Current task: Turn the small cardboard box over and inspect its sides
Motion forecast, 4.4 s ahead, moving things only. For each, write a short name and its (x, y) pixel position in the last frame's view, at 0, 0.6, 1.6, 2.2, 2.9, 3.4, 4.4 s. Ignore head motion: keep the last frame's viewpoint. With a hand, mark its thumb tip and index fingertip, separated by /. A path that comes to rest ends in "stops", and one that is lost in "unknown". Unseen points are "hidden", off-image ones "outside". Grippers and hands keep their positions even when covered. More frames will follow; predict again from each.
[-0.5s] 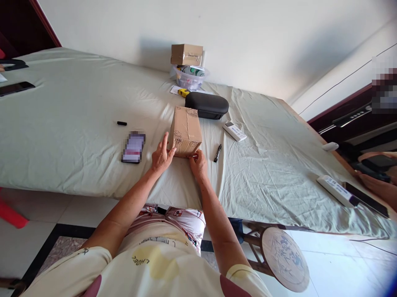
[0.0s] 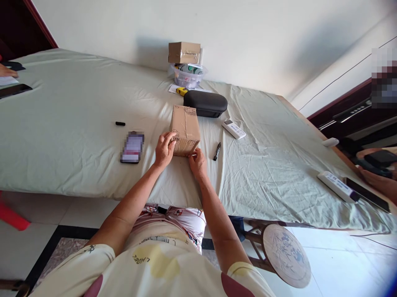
black marker pen: (217, 151) (217, 151) hidden (208, 146) (204, 155) (199, 155) (214, 148)
left hand: (173, 141)/(175, 134) (174, 141)/(175, 134) (177, 146)/(172, 134) (179, 147)/(170, 132) (178, 146)/(168, 130) (176, 144)/(170, 131) (166, 147)/(166, 132)
right hand: (190, 156)/(191, 150) (193, 148)/(201, 134) (211, 145)/(210, 141) (198, 149)/(205, 145) (199, 156)/(199, 149) (194, 153)/(193, 152) (205, 154)/(210, 148)

